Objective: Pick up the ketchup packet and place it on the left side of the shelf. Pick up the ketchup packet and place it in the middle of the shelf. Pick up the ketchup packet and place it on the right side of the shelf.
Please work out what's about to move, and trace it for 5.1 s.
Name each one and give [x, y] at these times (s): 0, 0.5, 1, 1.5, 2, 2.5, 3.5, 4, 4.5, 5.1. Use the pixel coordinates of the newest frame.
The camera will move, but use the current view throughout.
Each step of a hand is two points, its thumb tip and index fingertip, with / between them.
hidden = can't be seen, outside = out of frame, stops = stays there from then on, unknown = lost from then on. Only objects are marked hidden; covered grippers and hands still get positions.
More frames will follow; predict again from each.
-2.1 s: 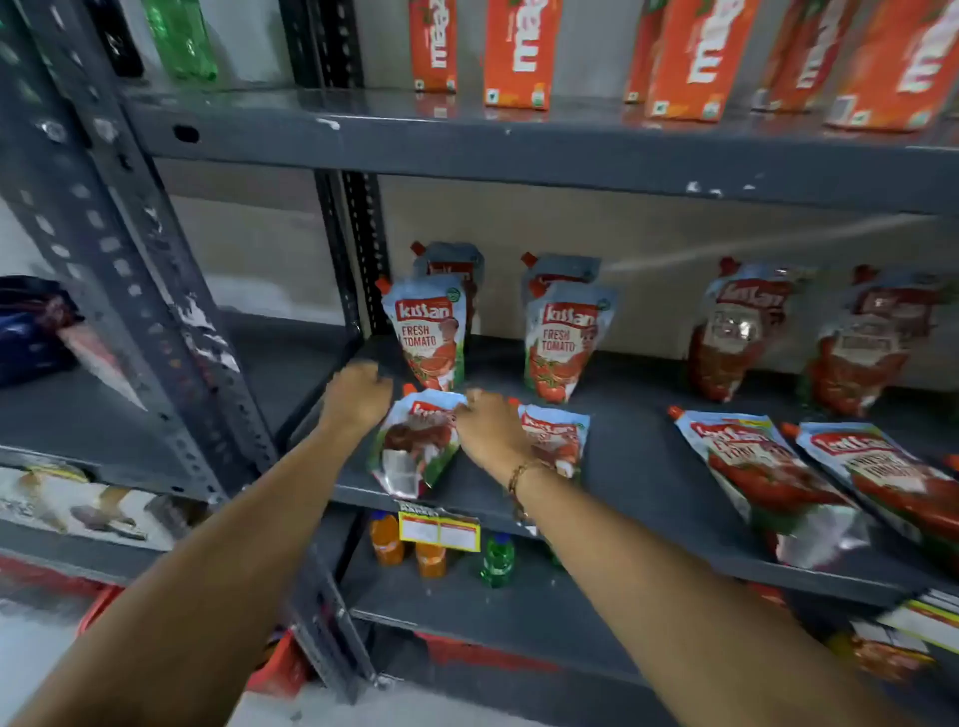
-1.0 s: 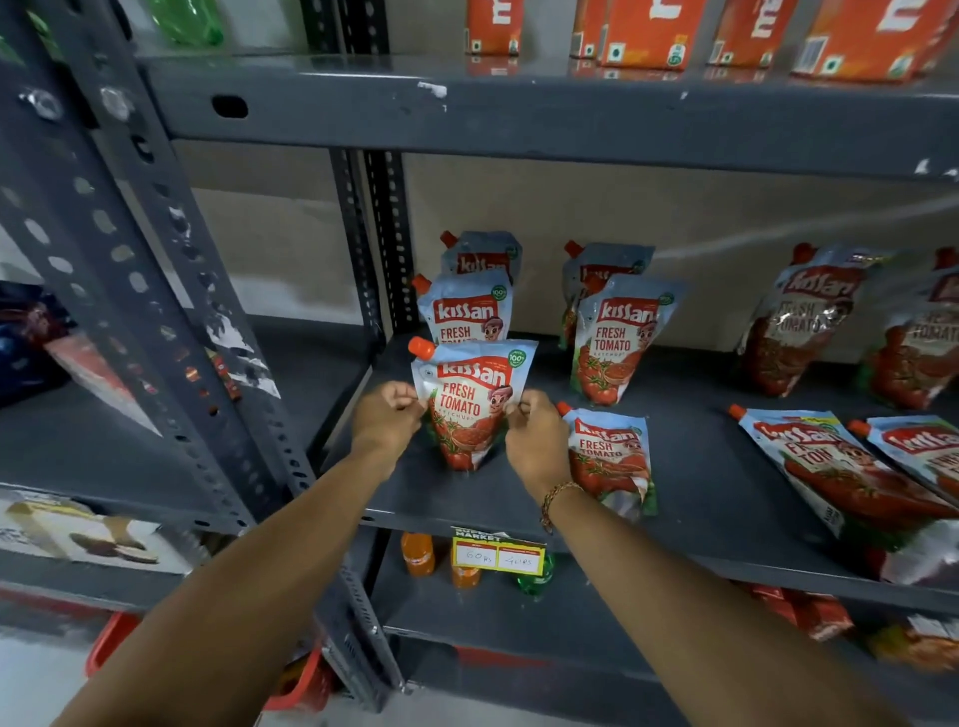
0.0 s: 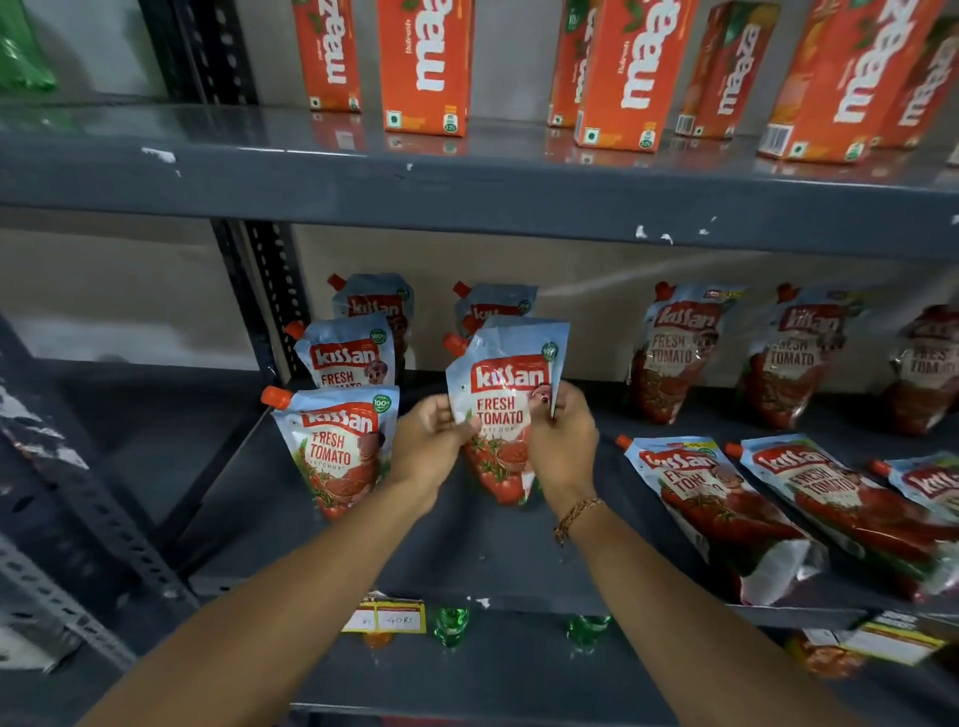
small Kissan ketchup pouch: [505, 408] [496, 435] stops
large Kissan ketchup pouch: [716, 510] [716, 510] [710, 510] [711, 414] [710, 436] [704, 442] stops
large Kissan ketchup pouch: [847, 507] [847, 507] [847, 507] [847, 507] [839, 502] [822, 507] [891, 462] [943, 459] outside outside
large Kissan ketchup pouch: [926, 483] [926, 483] [926, 483] [926, 483] [926, 483] [926, 483] [926, 483] [930, 510] [886, 525] [916, 457]
left hand: [475, 424]/[470, 405] [502, 475]/[497, 487] [702, 500]/[689, 498] [693, 442]/[681, 421] [724, 492]/[743, 508] [852, 505]/[828, 513] [835, 482]/[811, 463] [921, 508]/[872, 512] outside outside
right hand: [540, 391]/[540, 385] [588, 454]/[577, 427] [742, 484]/[739, 489] [769, 437]/[758, 424] [813, 473]/[807, 465] [890, 501]/[888, 500] [916, 479]/[910, 470] outside outside outside

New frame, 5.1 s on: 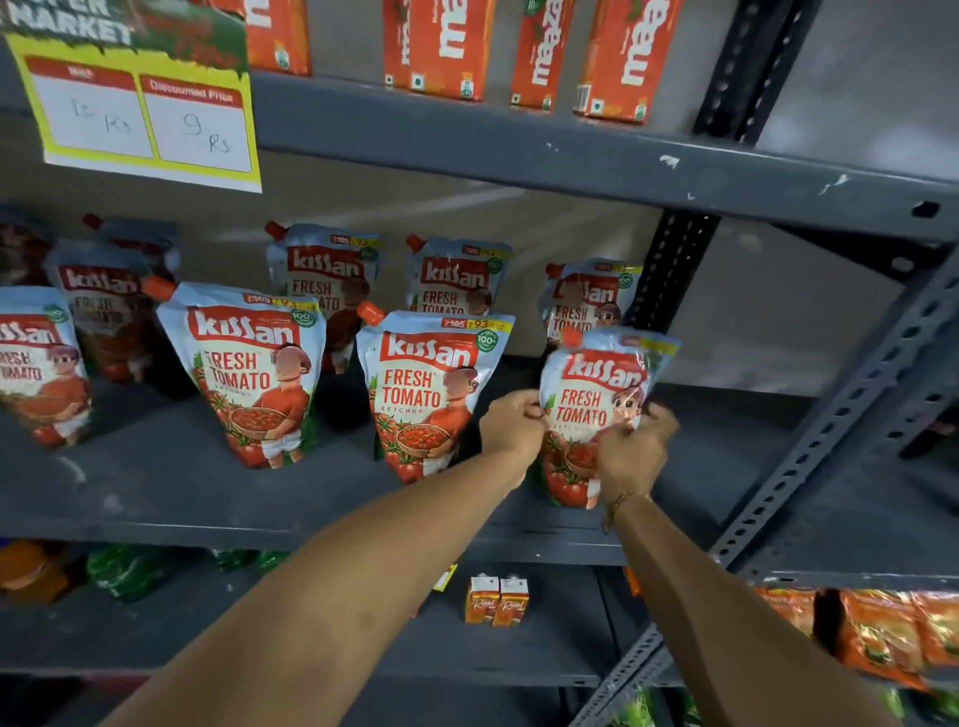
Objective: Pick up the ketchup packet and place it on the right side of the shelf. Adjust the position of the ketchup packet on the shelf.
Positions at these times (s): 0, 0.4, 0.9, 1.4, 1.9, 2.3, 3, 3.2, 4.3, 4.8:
large Kissan ketchup pouch: [426, 391] [426, 391] [426, 391] [426, 391] [426, 391] [426, 391] [426, 391] [426, 391] [427, 392] [447, 387]
large Kissan ketchup pouch: [593, 417] [597, 418] [591, 416] [590, 417] [591, 411] [605, 407] [614, 404] [626, 402] [623, 411] [623, 411]
left hand: [546, 421]/[547, 398] [544, 418]/[543, 401] [542, 415]/[535, 399] [552, 404]/[538, 388] [553, 348]/[550, 357] [567, 347]/[566, 355] [574, 347]/[576, 357] [590, 356]/[576, 363] [393, 334]/[399, 354] [414, 326]/[422, 344]
right hand: [627, 422]/[652, 407] [622, 431]/[653, 419] [616, 424]/[642, 419] [627, 408]/[639, 405] [637, 380]/[630, 367] [657, 371]/[640, 371] [666, 370]/[642, 378] [684, 366]/[656, 381] [482, 367]/[475, 361] [506, 364]/[497, 357]

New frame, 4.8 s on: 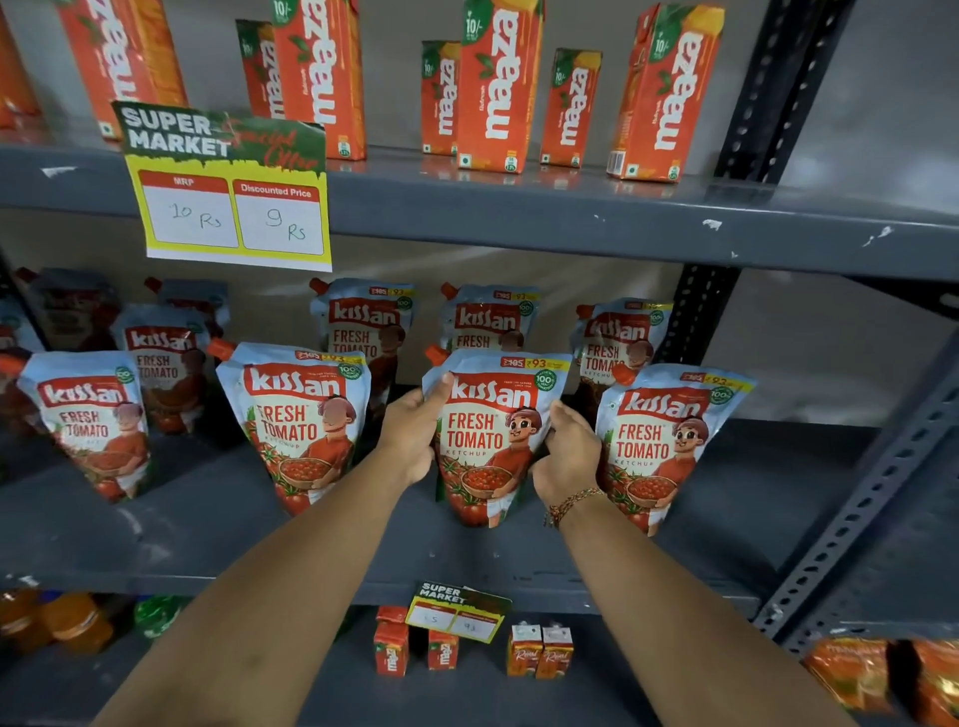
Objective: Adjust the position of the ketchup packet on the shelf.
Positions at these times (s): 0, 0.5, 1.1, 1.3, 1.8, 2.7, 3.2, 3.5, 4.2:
small Kissan ketchup pouch: [90, 423] [90, 423] [90, 423] [90, 423] [90, 423] [90, 423] [117, 423] [114, 421] [133, 426]
large Kissan ketchup pouch: [295, 423] [295, 423] [305, 428] [307, 423] [321, 422] [322, 422] [332, 425] stops
left hand: [454, 375]/[463, 392] [452, 388]/[461, 398] [270, 399]/[258, 433] [255, 368]/[252, 381] [279, 362]/[281, 377] [222, 432]/[233, 438] [28, 376]/[10, 389] [41, 371]/[56, 379] [56, 392]/[76, 391]
right hand: [545, 408]/[535, 402] [552, 427]/[530, 416] [361, 390]/[343, 384] [357, 382]/[335, 383] [372, 371]/[348, 371] [331, 449]/[314, 451] [156, 401]/[187, 390] [135, 396]/[110, 397] [136, 406]/[181, 408]

